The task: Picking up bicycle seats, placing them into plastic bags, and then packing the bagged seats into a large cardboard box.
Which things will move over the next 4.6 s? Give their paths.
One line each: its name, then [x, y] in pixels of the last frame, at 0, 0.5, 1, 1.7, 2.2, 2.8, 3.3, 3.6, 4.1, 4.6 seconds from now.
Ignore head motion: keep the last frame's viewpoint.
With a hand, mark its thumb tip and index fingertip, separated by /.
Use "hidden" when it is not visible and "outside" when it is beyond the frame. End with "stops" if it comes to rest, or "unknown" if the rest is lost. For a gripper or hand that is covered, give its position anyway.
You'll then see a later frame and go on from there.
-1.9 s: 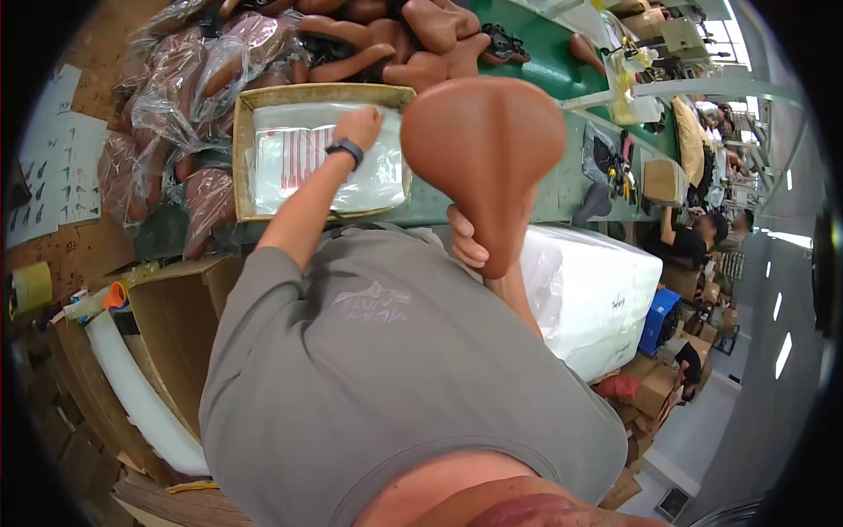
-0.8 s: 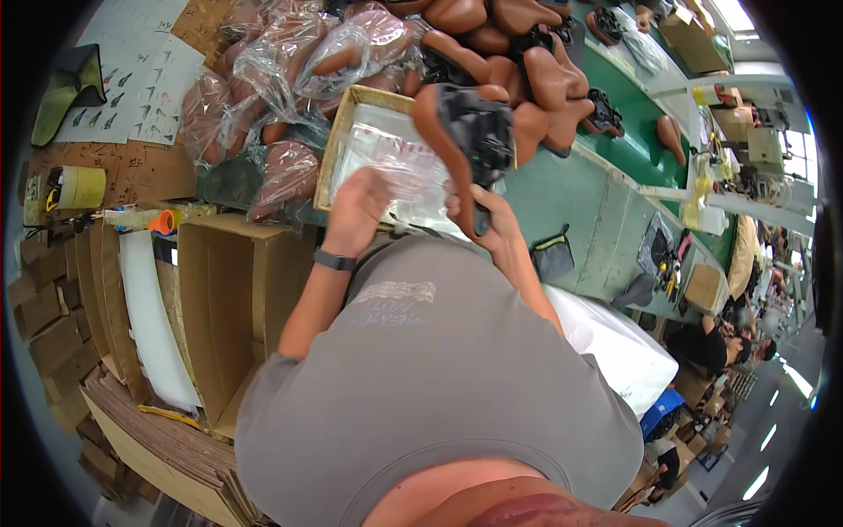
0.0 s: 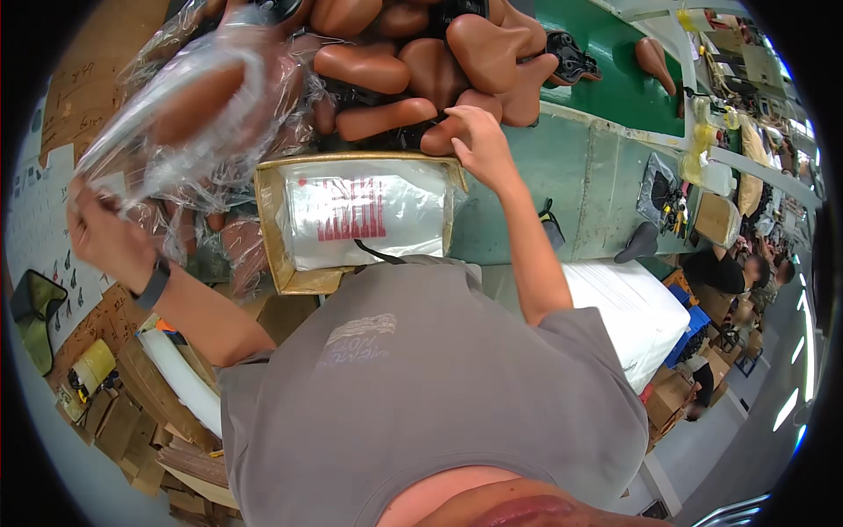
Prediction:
brown bicycle seat: [195, 105] [151, 75] [151, 75] hidden hidden hidden hidden hidden hidden hidden
brown bicycle seat: [464, 119] [499, 175] [500, 237] [493, 276] [476, 291] [533, 281] [486, 230] [382, 211] [386, 183] [135, 85]
clear plastic bag: [178, 116] [147, 83] [147, 83] hidden hidden hidden hidden hidden hidden hidden
clear plastic bag: [362, 213] [362, 213] [362, 213] [362, 213] [362, 213] [362, 213] [353, 224] [355, 263] [381, 184] [132, 96]
left hand: [97, 175]/[98, 164] [296, 190]/[272, 167] [424, 271]/[426, 250] [473, 338]/[465, 272] [458, 299]/[463, 269] [437, 197]/[423, 195] [382, 234]/[389, 232] [339, 278]/[352, 276] [398, 286]/[420, 287] [97, 181]/[96, 171]
right hand: [452, 139]/[454, 103] [503, 199]/[523, 184] [487, 267]/[509, 271] [513, 333]/[442, 341] [506, 339]/[438, 357] [534, 362]/[482, 324] [458, 302]/[459, 274] [389, 277]/[380, 262] [414, 244]/[445, 186] [523, 46]/[514, 16]

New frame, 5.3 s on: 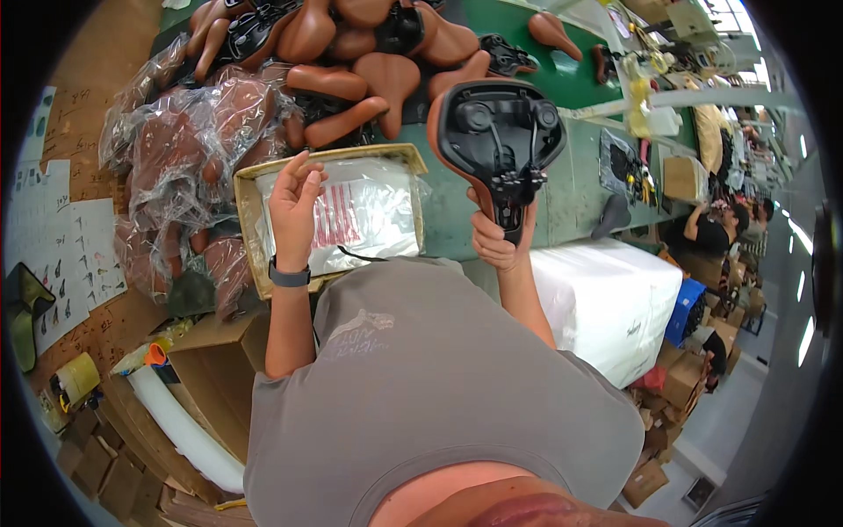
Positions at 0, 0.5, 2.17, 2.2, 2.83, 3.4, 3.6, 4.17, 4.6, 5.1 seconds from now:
brown bicycle seat: [498, 142] [430, 218] [405, 234] [404, 234] [401, 250] [395, 255] [395, 256] [390, 258] [413, 239] [541, 289]
clear plastic bag: [356, 211] [356, 211] [356, 211] [356, 211] [356, 211] [356, 211] [356, 211] [356, 211] [356, 211] [333, 217]
left hand: [313, 173]/[308, 153] [436, 275]/[363, 192] [403, 259]/[347, 188] [397, 257]/[348, 186] [376, 260]/[341, 202] [346, 235]/[341, 207] [351, 243]/[351, 208] [383, 256]/[350, 199] [412, 233]/[387, 182] [390, 206]/[385, 209]
right hand: [541, 192]/[470, 188] [438, 274]/[472, 227] [426, 295]/[449, 247] [426, 297]/[450, 248] [425, 312]/[448, 260] [424, 313]/[444, 261] [424, 313]/[443, 261] [421, 319]/[435, 267] [430, 299]/[448, 260] [526, 321]/[491, 308]

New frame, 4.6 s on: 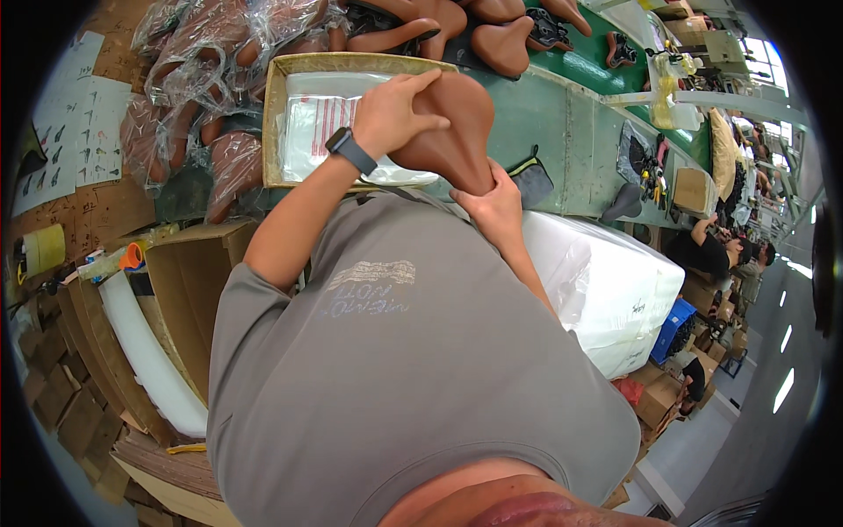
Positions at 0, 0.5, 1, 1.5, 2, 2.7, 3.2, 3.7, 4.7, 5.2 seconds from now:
brown bicycle seat: [447, 128] [580, 192] [424, 99] [447, 69] outside hidden hidden hidden hidden hidden
brown bicycle seat: [390, 37] [390, 37] [390, 37] [390, 37] [390, 37] [486, 22] [472, 83] [528, 140] [364, 95] [411, 66]
clear plastic bag: [323, 128] [353, 130] [342, 128] [343, 109] [265, 2] hidden hidden hidden hidden hidden
clear plastic bag: hidden hidden hidden hidden [366, 140] [366, 140] [366, 140] [353, 130] [339, 144] [366, 112]
left hand: [446, 124]/[429, 72] [413, 129]/[407, 133] [371, 133]/[375, 133] [286, 99]/[302, 99] outside [305, 53]/[286, 42] [464, 62]/outside [421, 135]/[407, 131] [340, 144]/[355, 146] [398, 125]/[412, 130]
right hand: [455, 195]/[477, 161] [558, 226]/[518, 218] [430, 151]/[420, 135] [444, 146]/[433, 126] [414, 31]/[429, 2] [520, 40]/[450, 50] [523, 124]/[438, 139] [500, 198]/[501, 181] [380, 130]/[377, 121] [428, 107]/[414, 102]

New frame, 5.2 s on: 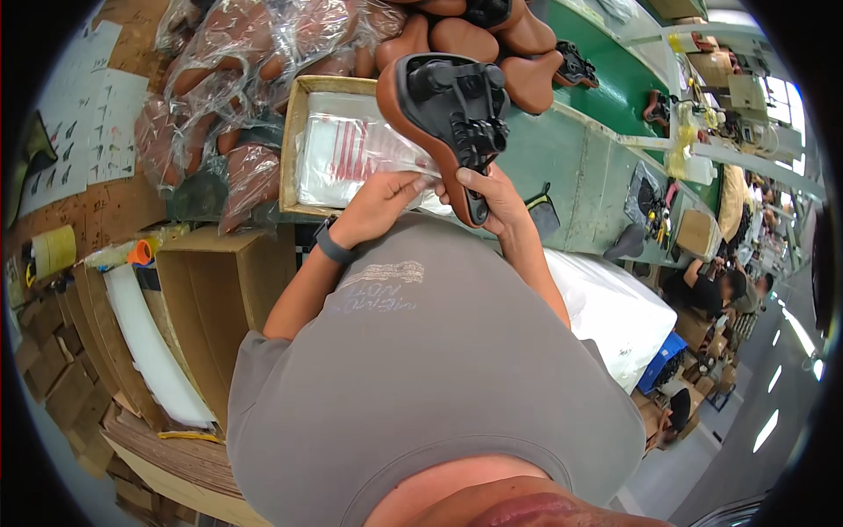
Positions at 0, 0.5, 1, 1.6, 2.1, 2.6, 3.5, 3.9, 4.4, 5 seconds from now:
brown bicycle seat: [445, 121] [504, 106] [478, 60] outside outside hidden hidden hidden hidden hidden
brown bicycle seat: [464, 40] [464, 40] [464, 40] [459, 43] [522, 81] [508, 158] [511, 209] [439, 136] [393, 46] [178, 5]
clear plastic bag: [395, 165] [406, 124] [476, 57] outside outside hidden hidden hidden hidden hidden
clear plastic bag: hidden hidden hidden [388, 160] [388, 160] [388, 160] [374, 157] [365, 169] [381, 50] [167, 29]
left hand: [424, 182]/[436, 185] [314, 128]/[343, 124] [487, 97]/[513, 87] [174, 19]/[152, 24] [397, 87]/[382, 58] [497, 162]/[492, 60] [414, 163]/[418, 164] [304, 164]/[314, 159] [410, 78]/[427, 72] [192, 53]/[149, 61]
right hand: [457, 170]/[443, 156] [496, 148]/[482, 137] [464, 127]/[485, 95] [442, 75]/[483, 75] [565, 144]/[511, 126] [536, 220]/[464, 204] [486, 247]/[492, 230] [440, 178]/[427, 166] [426, 127]/[440, 94] [406, 22]/[439, 24]

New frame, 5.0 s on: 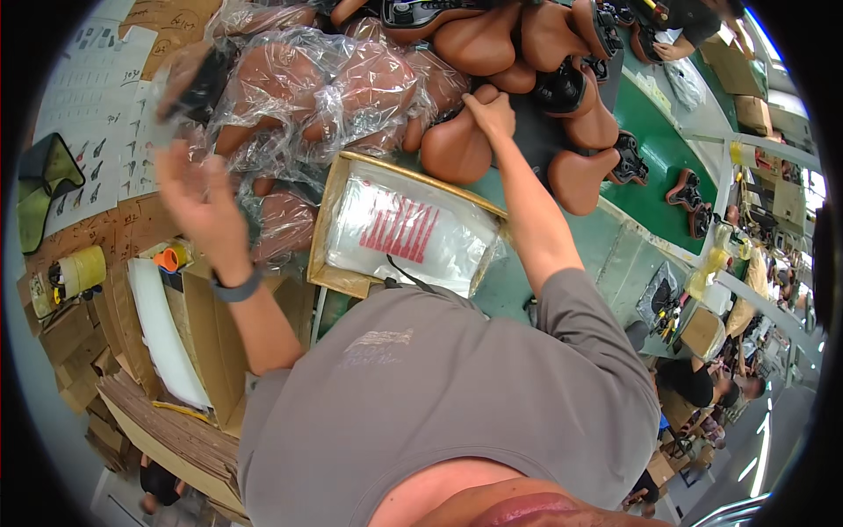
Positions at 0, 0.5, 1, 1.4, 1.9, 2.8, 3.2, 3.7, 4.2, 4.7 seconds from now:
brown bicycle seat: [458, 142] [601, 272] [512, 313] [537, 340] [516, 333] [446, 222] [442, 176] [258, 5] outside outside
brown bicycle seat: [580, 178] [580, 178] [580, 178] [580, 178] [580, 178] [580, 178] [580, 178] [569, 176] [530, 246] [534, 307]
clear plastic bag: [408, 231] [408, 231] [408, 231] [408, 231] [405, 231] [401, 275] [434, 154] [226, 12] outside outside
left hand: [215, 158]/[169, 150] [493, 316]/[498, 262] [517, 334]/[526, 288] [487, 243]/[483, 238] [449, 245]/[447, 244] [391, 239]/[415, 239] [507, 247]/[509, 239] [139, 34]/[146, 33] [387, 193]/[379, 175] [513, 345]/[535, 296]
right hand: [466, 96]/[501, 101] [598, 320]/[526, 286] [530, 378]/[461, 379] [521, 410]/[480, 383] [481, 376]/[492, 362] [453, 341]/[437, 309] [482, 265]/[536, 223] [607, 144]/[637, 168] [534, 282]/[560, 278] [542, 351]/[507, 352]

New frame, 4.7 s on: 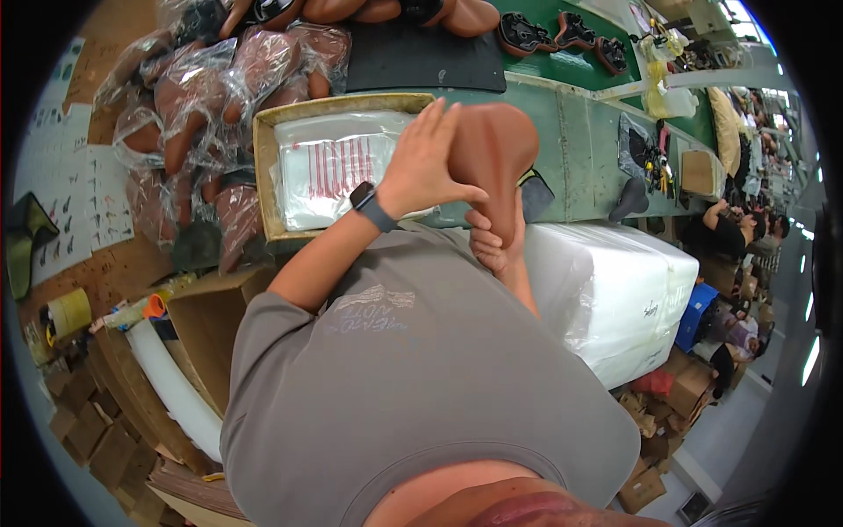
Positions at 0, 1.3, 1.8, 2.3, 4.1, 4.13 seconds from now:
brown bicycle seat: [490, 158] [404, 143] [410, 124] [307, 39] hidden hidden
clear plastic bag: [336, 167] [332, 180] [335, 180] [260, 49] hidden hidden
left hand: [474, 178]/[454, 104] [354, 177]/[365, 182] [270, 166]/[283, 162] [175, 45]/[181, 39] [442, 204]/[399, 117] [440, 198]/[403, 118]
right hand: [521, 189]/[481, 198] [411, 187]/[397, 177] [414, 192]/[400, 151] [444, 71]/[452, 62] [494, 198]/[426, 227] [494, 202]/[427, 232]

